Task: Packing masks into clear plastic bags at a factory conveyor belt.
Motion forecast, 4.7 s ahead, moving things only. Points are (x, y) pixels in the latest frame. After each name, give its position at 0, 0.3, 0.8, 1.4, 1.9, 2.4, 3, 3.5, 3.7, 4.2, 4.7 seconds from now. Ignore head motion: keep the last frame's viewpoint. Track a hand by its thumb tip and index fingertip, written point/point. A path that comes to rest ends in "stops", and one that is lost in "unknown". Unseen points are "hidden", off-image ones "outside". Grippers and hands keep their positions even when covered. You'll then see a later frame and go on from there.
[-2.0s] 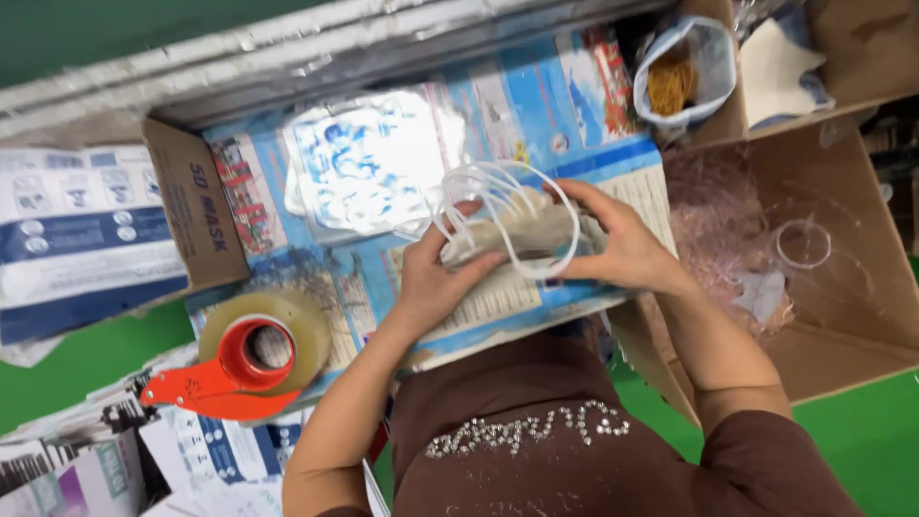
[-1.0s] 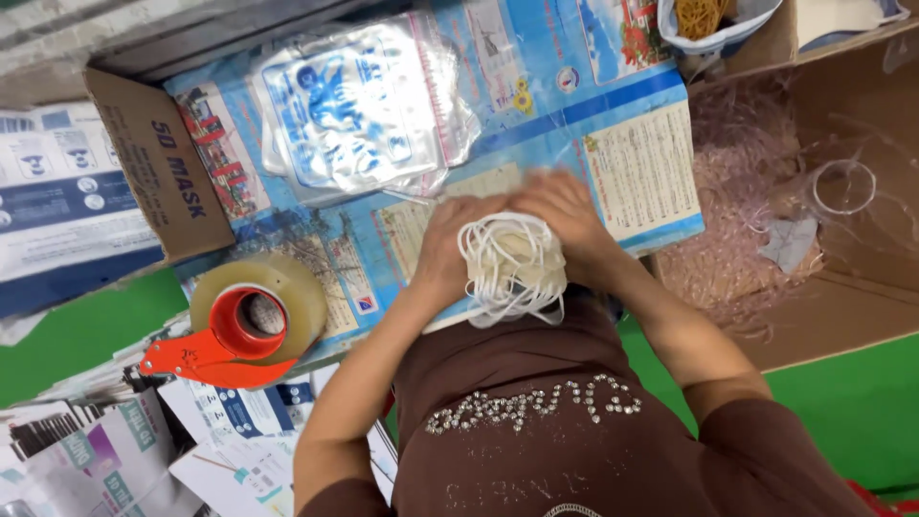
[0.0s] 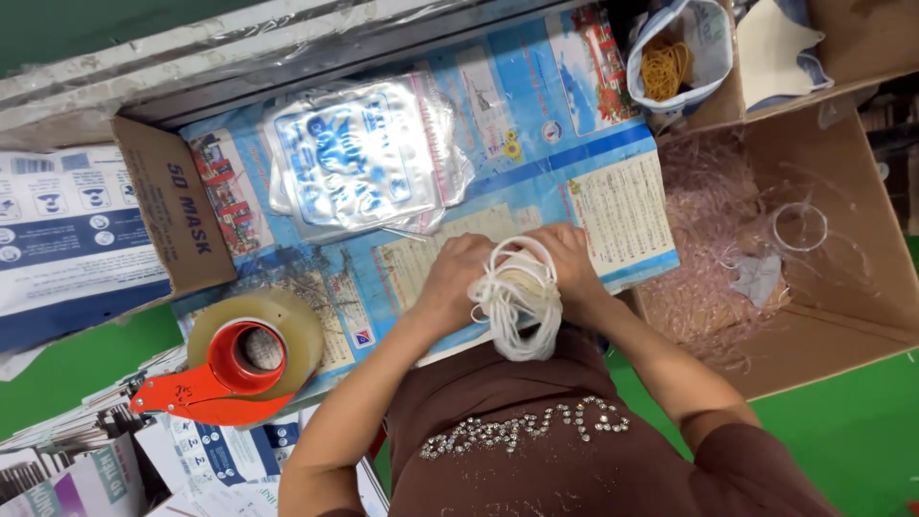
stack of cream masks: (520, 292) (541, 320) (475, 129) (504, 186) (529, 301) (510, 288) (503, 307) (514, 301) (524, 286) (569, 305) (564, 344)
clear plastic bag: hidden hidden hidden (453, 219) (487, 248) (516, 273) (497, 293) (511, 286) (521, 274) (566, 289) (556, 340)
left hand: (507, 299)/(515, 262) (508, 317)/(532, 296) (415, 142)/(407, 131) (467, 256)/(467, 243) (532, 330)/(526, 296) (519, 286)/(503, 269) (500, 267)/(489, 208) (503, 281)/(495, 218) (486, 263)/(489, 229) (541, 275)/(547, 225) (469, 337)/(494, 324)
right hand: (515, 285)/(513, 246) (525, 304)/(508, 247) (459, 158)/(460, 128) (491, 220)/(483, 200) (498, 320)/(493, 302) (525, 272)/(525, 256) (494, 229)/(487, 200) (548, 211)/(550, 188) (914, 225)/(891, 239) (617, 261)/(605, 219) (597, 281)/(596, 273)

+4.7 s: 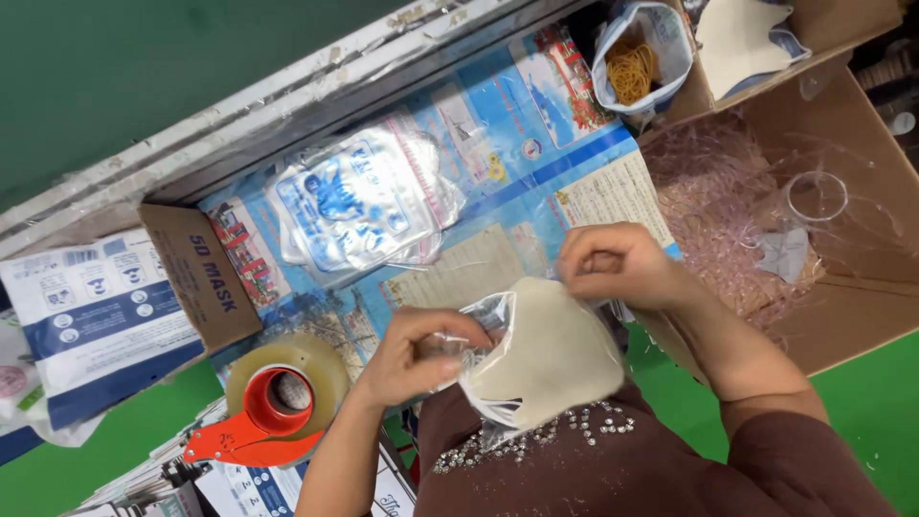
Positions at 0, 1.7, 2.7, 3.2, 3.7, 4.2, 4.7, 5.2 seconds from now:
stack of cream masks: outside outside outside outside outside (482, 222) (681, 207) (489, 294)
right hand: (574, 290)/(572, 283) (468, 118)/(472, 101) (466, 142)/(465, 119) outside outside (520, 260)/(504, 182) (525, 291)/(517, 241) (498, 285)/(491, 231)

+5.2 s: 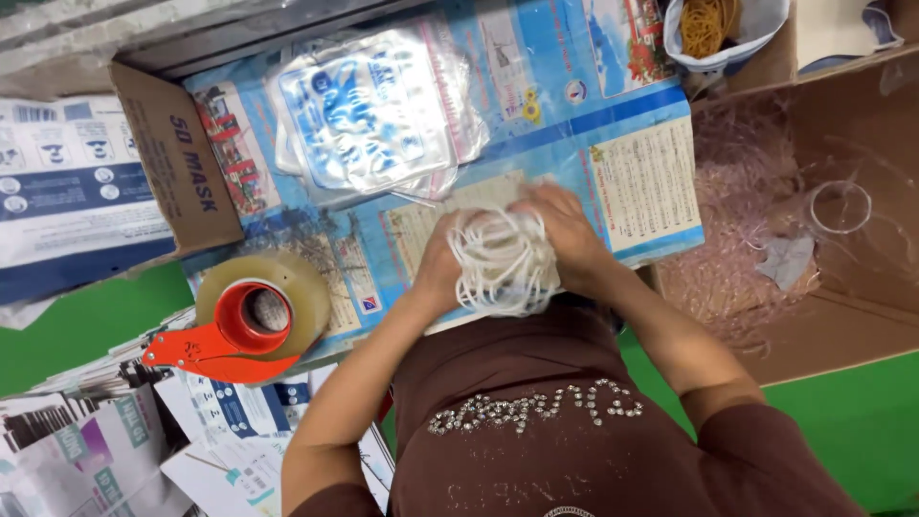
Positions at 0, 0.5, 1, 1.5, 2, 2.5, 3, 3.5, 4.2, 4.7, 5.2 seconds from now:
stack of cream masks: (505, 261) (520, 284) (530, 307) (516, 67) (506, 137) (540, 212) (512, 318) (492, 292) (495, 288) (616, 334) (595, 360)
clear plastic bag: hidden hidden hidden hidden (335, 180) (459, 275) (493, 346) (467, 328) (488, 306) (660, 348) (601, 363)
left hand: (509, 275)/(506, 230) (512, 285)/(517, 257) (523, 299)/(539, 274) (425, 107)/(399, 78) (423, 150)/(417, 136) (464, 240)/(418, 170) (528, 279)/(511, 224) (513, 238)/(497, 223) (482, 236)/(479, 191) (521, 250)/(539, 219) (466, 292)/(486, 295)
right hand: (518, 255)/(524, 198) (524, 263)/(520, 221) (523, 270)/(506, 217) (503, 111)/(505, 78) (497, 160)/(494, 120) (525, 246)/(524, 200) (546, 270)/(529, 246) (544, 226)/(544, 212) (862, 166)/(852, 179) (669, 253)/(667, 215) (615, 253)/(605, 255)

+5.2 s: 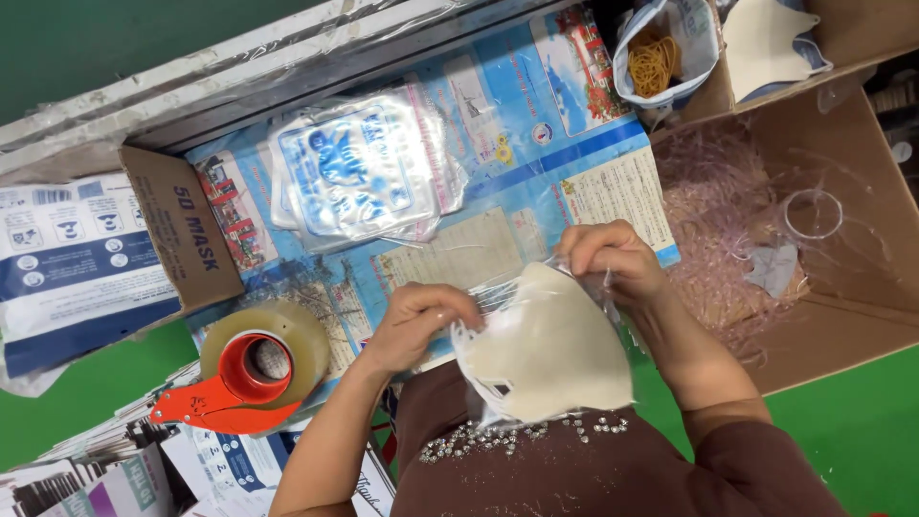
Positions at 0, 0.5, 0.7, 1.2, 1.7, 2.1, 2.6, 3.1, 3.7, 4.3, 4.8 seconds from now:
stack of cream masks: (549, 349) (534, 292) (295, 32) outside outside outside outside outside hidden hidden hidden
clear plastic bag: (543, 345) (531, 288) (291, 38) outside outside outside outside outside hidden hidden hidden
stack of cream masks: hidden hidden hidden outside outside outside outside (479, 190) (487, 231) (509, 236) (503, 299)
left hand: (454, 313)/(472, 315) (440, 272)/(439, 257) (287, 146)/(266, 128) (544, 241)/(547, 227) (531, 244)/(537, 232) (525, 244)/(530, 234) (527, 243)/(531, 233) (461, 224)/(451, 199) (496, 292)/(489, 254) (453, 292)/(488, 250) (504, 323)/(500, 285)
right hand: (588, 264)/(578, 267) (590, 185)/(585, 162) (569, 174)/(566, 161) (538, 186)/(534, 172) (529, 188)/(527, 172) outside outside (527, 233)/(521, 153) (503, 281)/(499, 231) (521, 282)/(521, 233) (506, 286)/(502, 248)

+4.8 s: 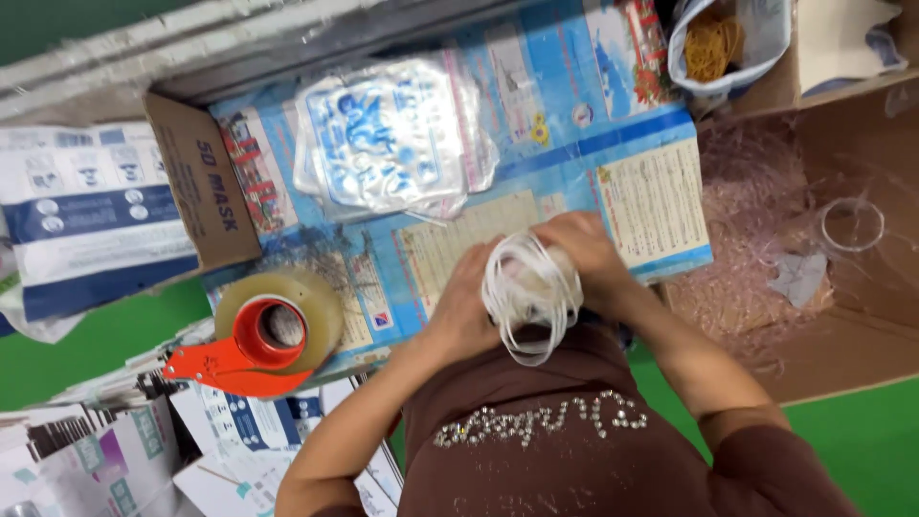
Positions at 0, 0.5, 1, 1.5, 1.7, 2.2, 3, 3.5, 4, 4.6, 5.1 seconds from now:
stack of cream masks: (531, 287) (553, 321) (509, 99) (523, 164) (550, 213) (536, 253) (518, 236) (533, 312) (515, 275) (560, 325) (564, 359)
clear plastic bag: hidden hidden hidden (451, 213) (500, 262) (526, 281) (518, 238) (518, 316) (519, 270) (571, 317) (567, 356)
left hand: (528, 310)/(528, 272) (518, 298)/(539, 271) (437, 123)/(429, 114) (470, 223)/(469, 207) (461, 240)/(421, 172) (528, 303)/(515, 239) (496, 251)/(487, 246) (518, 260)/(502, 187) (485, 253)/(490, 215) (512, 275)/(534, 246) (457, 312)/(474, 323)
right hand: (534, 273)/(533, 233) (537, 278)/(521, 230) (492, 138)/(497, 99) (505, 209)/(497, 172) (520, 264)/(517, 243) (547, 290)/(531, 253) (615, 216)/(630, 213) (515, 205)/(510, 175) outside (615, 283)/(600, 240) (623, 277)/(610, 283)

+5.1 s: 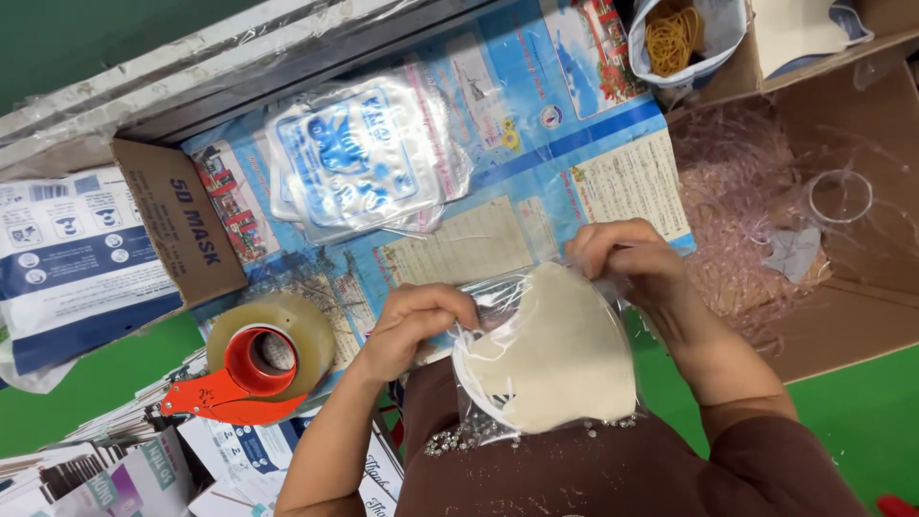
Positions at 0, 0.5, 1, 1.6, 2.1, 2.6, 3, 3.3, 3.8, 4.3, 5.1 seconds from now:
stack of cream masks: (553, 352) (475, 219) outside outside outside outside outside outside hidden hidden hidden
clear plastic bag: (546, 349) (476, 222) outside outside outside outside outside outside hidden hidden hidden
stack of cream masks: hidden hidden hidden outside outside outside outside (454, 186) (651, 197) (484, 255) (516, 300)
left hand: (446, 313)/(465, 322) (382, 231)/(378, 218) (488, 185)/(494, 172) (552, 240)/(558, 231) (543, 240)/(552, 232) (538, 246)/(544, 237) (505, 227)/(484, 181) (458, 209)/(441, 178) (453, 282)/(458, 211) (495, 270)/(487, 233) (497, 296)/(513, 267)
right hand: (609, 266)/(596, 273) (792, 189)/(817, 192) (759, 245)/(775, 204) (499, 55)/outside outside outside outside (497, 234)/(475, 150) (542, 289)/(520, 226) (497, 248)/(493, 200) (505, 268)/(491, 208)

